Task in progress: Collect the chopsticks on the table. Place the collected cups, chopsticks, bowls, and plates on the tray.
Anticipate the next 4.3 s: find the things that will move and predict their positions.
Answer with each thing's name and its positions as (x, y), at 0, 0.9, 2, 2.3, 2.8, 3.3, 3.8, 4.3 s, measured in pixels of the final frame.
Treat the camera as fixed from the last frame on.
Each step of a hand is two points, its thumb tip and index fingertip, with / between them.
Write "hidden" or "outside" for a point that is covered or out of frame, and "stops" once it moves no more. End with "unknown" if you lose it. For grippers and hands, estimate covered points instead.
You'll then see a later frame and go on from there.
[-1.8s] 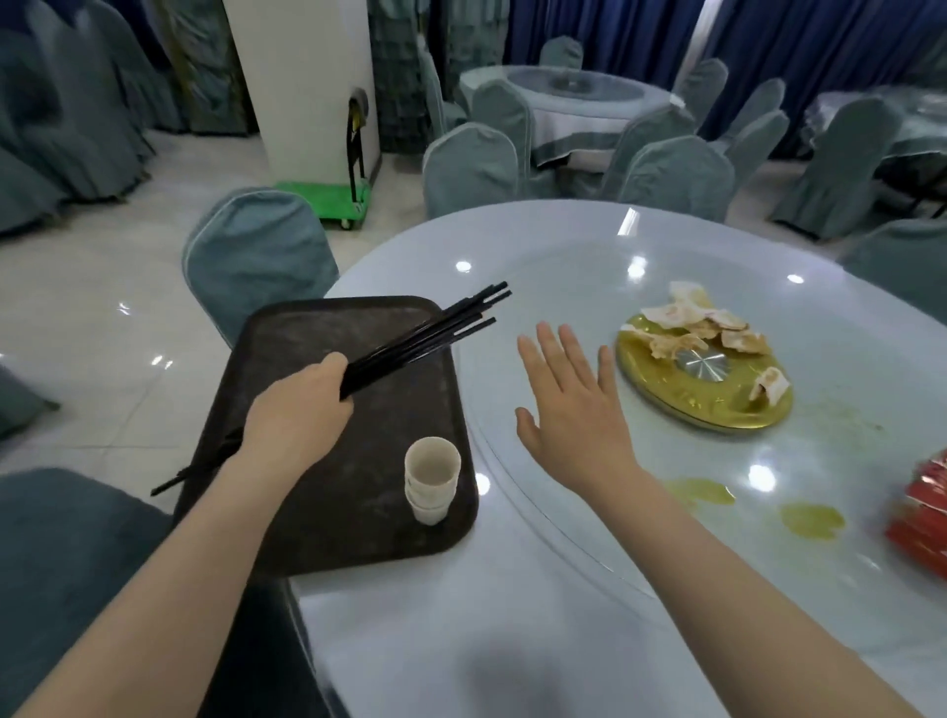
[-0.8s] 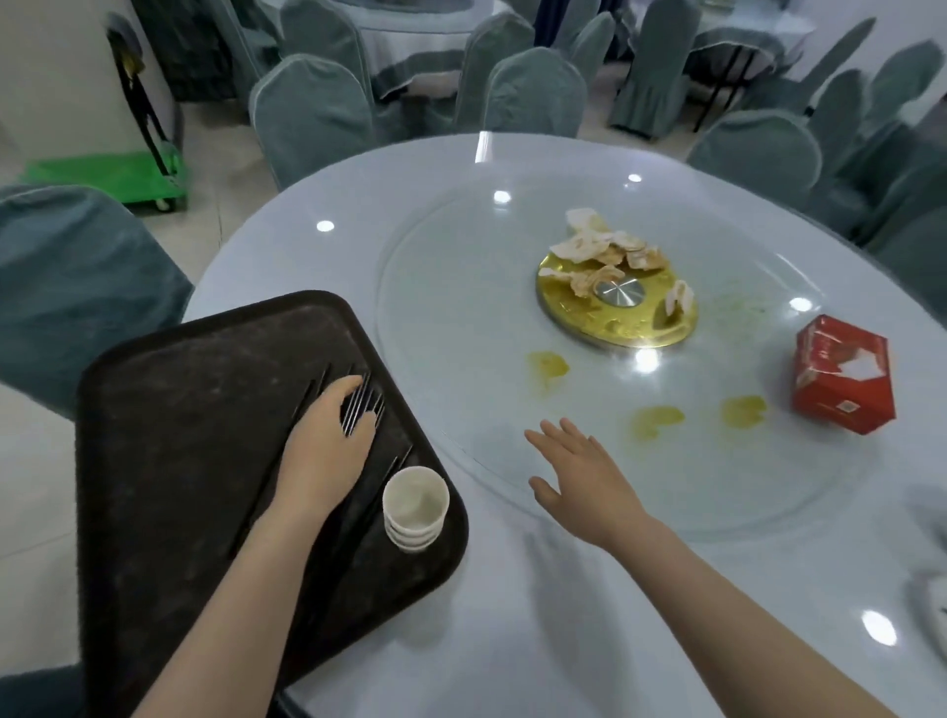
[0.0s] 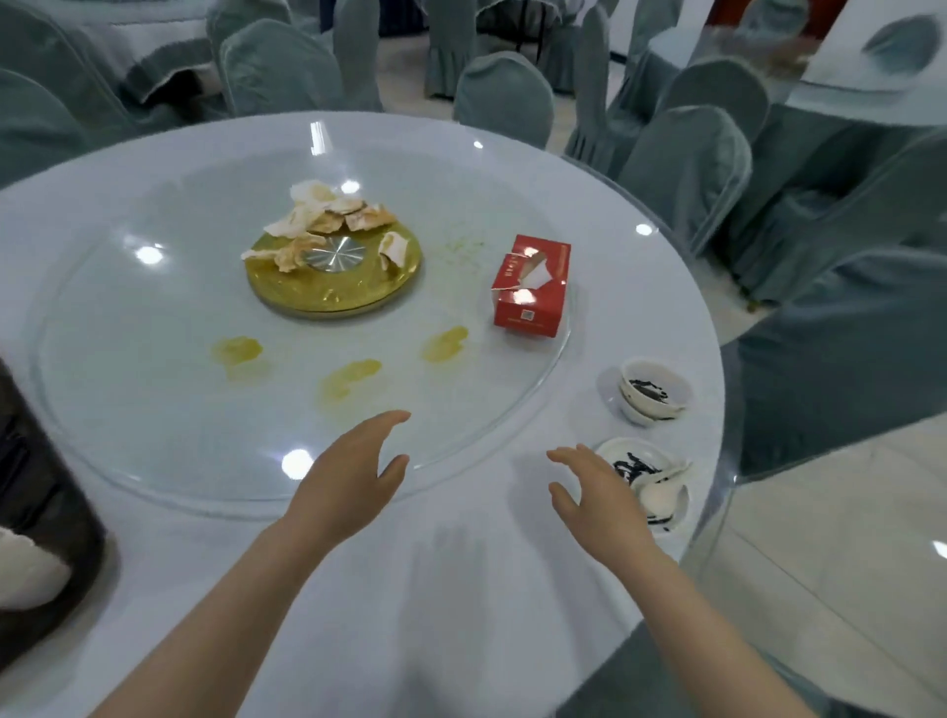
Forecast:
white plate with spoons: (645, 483) (591, 487) (437, 384) (301, 358) outside outside outside outside
stack of white bowls: (653, 392) (653, 392) (599, 400) (475, 353) (31, 353) outside outside outside
left hand: (403, 450)/(407, 404) (571, 479)/(558, 488) (410, 408)/(414, 402) (267, 390)/(275, 378) outside outside outside outside
right hand: (553, 485)/(549, 455) (640, 505)/(642, 481) (616, 434)/(607, 422) (502, 388)/(490, 385) (81, 382)/(78, 386) outside outside outside

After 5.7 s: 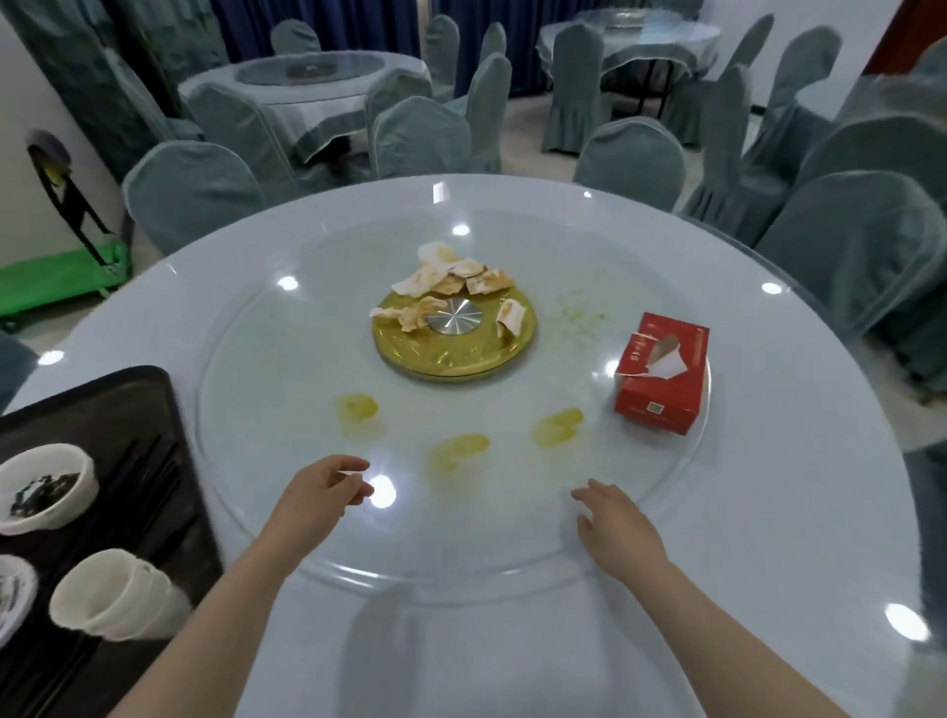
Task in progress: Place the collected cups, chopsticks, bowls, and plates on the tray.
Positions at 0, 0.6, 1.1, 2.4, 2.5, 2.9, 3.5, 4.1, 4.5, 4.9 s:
red tissue box: (663, 372) (663, 372) (664, 368) (653, 363) (624, 378) (605, 395) (619, 377) (645, 431) (657, 425) (647, 435)
white tissue: (669, 363) (669, 363) (671, 350) (621, 371) (605, 370) (595, 421) (613, 412) (650, 460) (689, 471) (724, 438)
left hand: (352, 479)/(368, 469) (431, 485)/(396, 449) (449, 513)/(376, 452) (447, 523)/(374, 468) (447, 523)/(374, 467) (447, 524)/(373, 469) (438, 515)/(370, 465) (581, 482)/(578, 428) (645, 497)/(649, 449) (655, 493)/(635, 460)
right hand: (583, 511)/(574, 484) (664, 379)/(683, 369) (670, 361)/(668, 365) (621, 365)/(626, 364) (597, 395)/(602, 387) (595, 404)/(599, 395) (590, 418)/(607, 391) (633, 452)/(648, 417) (691, 423)/(682, 424) (783, 405)/(783, 410)

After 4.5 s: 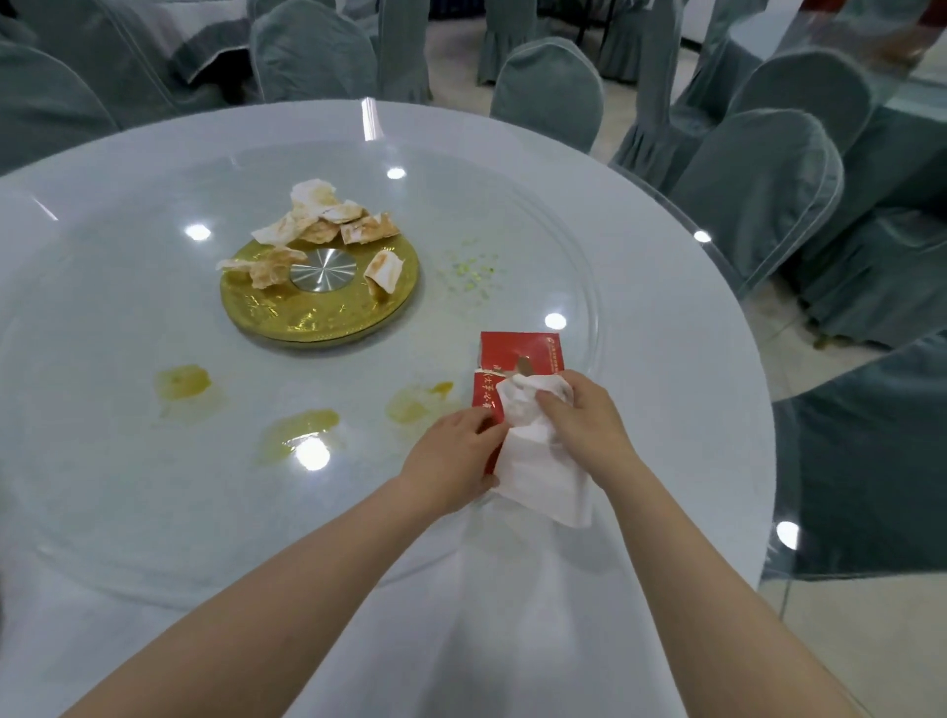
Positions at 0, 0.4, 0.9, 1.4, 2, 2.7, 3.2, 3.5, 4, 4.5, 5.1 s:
red tissue box: (518, 392) (513, 402) (525, 402) (459, 342) (293, 357) (194, 336) (181, 344) (197, 355) (270, 365) (380, 322) (526, 287)
white tissue: (540, 444) (580, 406) (630, 450) (529, 444) (330, 455) (221, 384) (165, 379) (251, 372) (239, 382) (444, 375) (562, 403)
left hand: (498, 473)/(508, 419) (510, 468)/(498, 430) (499, 464)/(505, 439) (426, 403)/(421, 375) (222, 410)/(244, 378) (97, 393)/(129, 349) (79, 399)/(107, 364) (92, 414)/(120, 376) (182, 413)/(214, 380) (309, 357)/(335, 331) (496, 315)/(507, 269)
right hand: (545, 391)/(539, 391) (642, 368)/(639, 373) (697, 423)/(691, 426) (580, 419)/(578, 410) (367, 395)/(351, 386) (234, 438)/(207, 369) (196, 446)/(142, 366) (270, 429)/(240, 362) (271, 431)/(227, 359) (452, 399)/(461, 339) (573, 433)/(564, 390)

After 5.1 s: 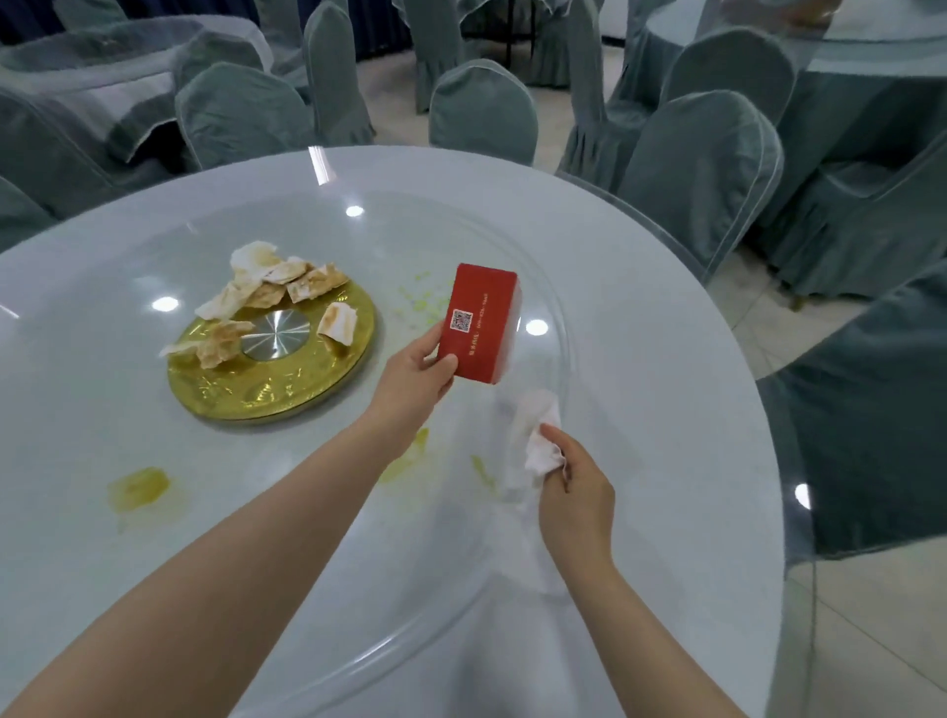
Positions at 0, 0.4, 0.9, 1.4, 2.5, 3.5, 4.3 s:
red tissue box: (481, 323) (545, 345) (535, 366) stops
white tissue: (539, 441) (532, 484) (492, 448) (492, 495) (408, 515) (351, 499) (402, 511)
left hand: (452, 361)/(454, 311) (513, 377)/(535, 350) (387, 436)/(394, 402) (198, 567)/(180, 527) (128, 632)/(89, 594) (138, 634)/(96, 596) (178, 626)/(124, 596)
right hand: (557, 470)/(539, 426) (552, 494)/(533, 450) (497, 464)/(497, 403) (499, 503)/(491, 462) (435, 540)/(421, 513) (397, 510)/(371, 492) (437, 546)/(412, 525)

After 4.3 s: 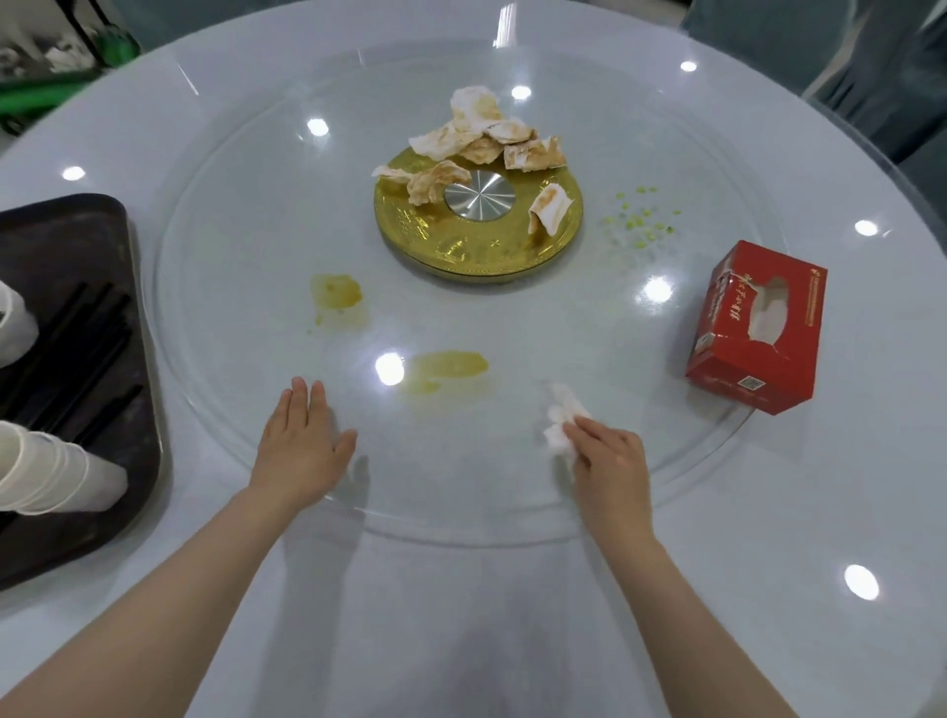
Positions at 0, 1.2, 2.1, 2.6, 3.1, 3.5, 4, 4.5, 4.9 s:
white tissue: (564, 419) (515, 401) (617, 325) (464, 421) (581, 326) (437, 305) (466, 417) (536, 305) (439, 359)
left hand: (346, 424)/(309, 379) (418, 418)/(334, 365) (428, 456)/(345, 368) (417, 460)/(340, 367) (438, 449)/(360, 374) (447, 452)/(374, 380) (435, 441)/(371, 377) (413, 417)/(381, 375) (411, 421)/(387, 370)
right hand: (586, 464)/(571, 436) (521, 431)/(517, 414) (637, 331)/(632, 317) (486, 454)/(470, 436) (601, 323)/(597, 307) (453, 333)/(442, 311) (492, 447)/(470, 433) (553, 338)/(543, 318) (461, 392)/(444, 384)

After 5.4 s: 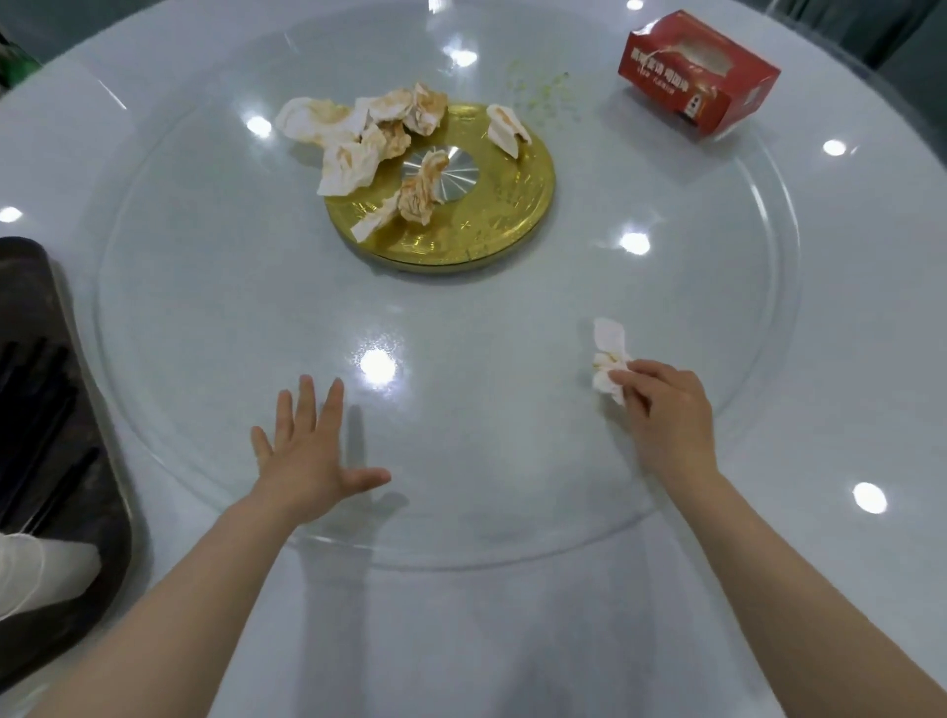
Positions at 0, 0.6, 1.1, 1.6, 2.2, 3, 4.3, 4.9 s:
white tissue: (610, 360) (505, 317) (680, 351) (556, 386) (473, 179) (395, 165) (392, 191) hidden
bunch of stained crumpled napkins: (360, 135) (360, 135) (360, 135) (360, 135) (311, 139) (291, 140) (275, 116) (269, 146)
left hand: (388, 467)/(330, 375) (453, 471)/(415, 396) (508, 469)/(506, 417) (439, 397)/(449, 363) (342, 238)/(297, 185) (353, 238)/(306, 195) (339, 239)/(293, 185) (330, 254)/(314, 205)
right hand: (627, 398)/(614, 384) (520, 347)/(507, 326) (693, 391)/(677, 371) (569, 428)/(555, 404) (478, 198)/(479, 167) (367, 184)/(388, 150) (375, 202)/(376, 184) (336, 212)/(340, 196)

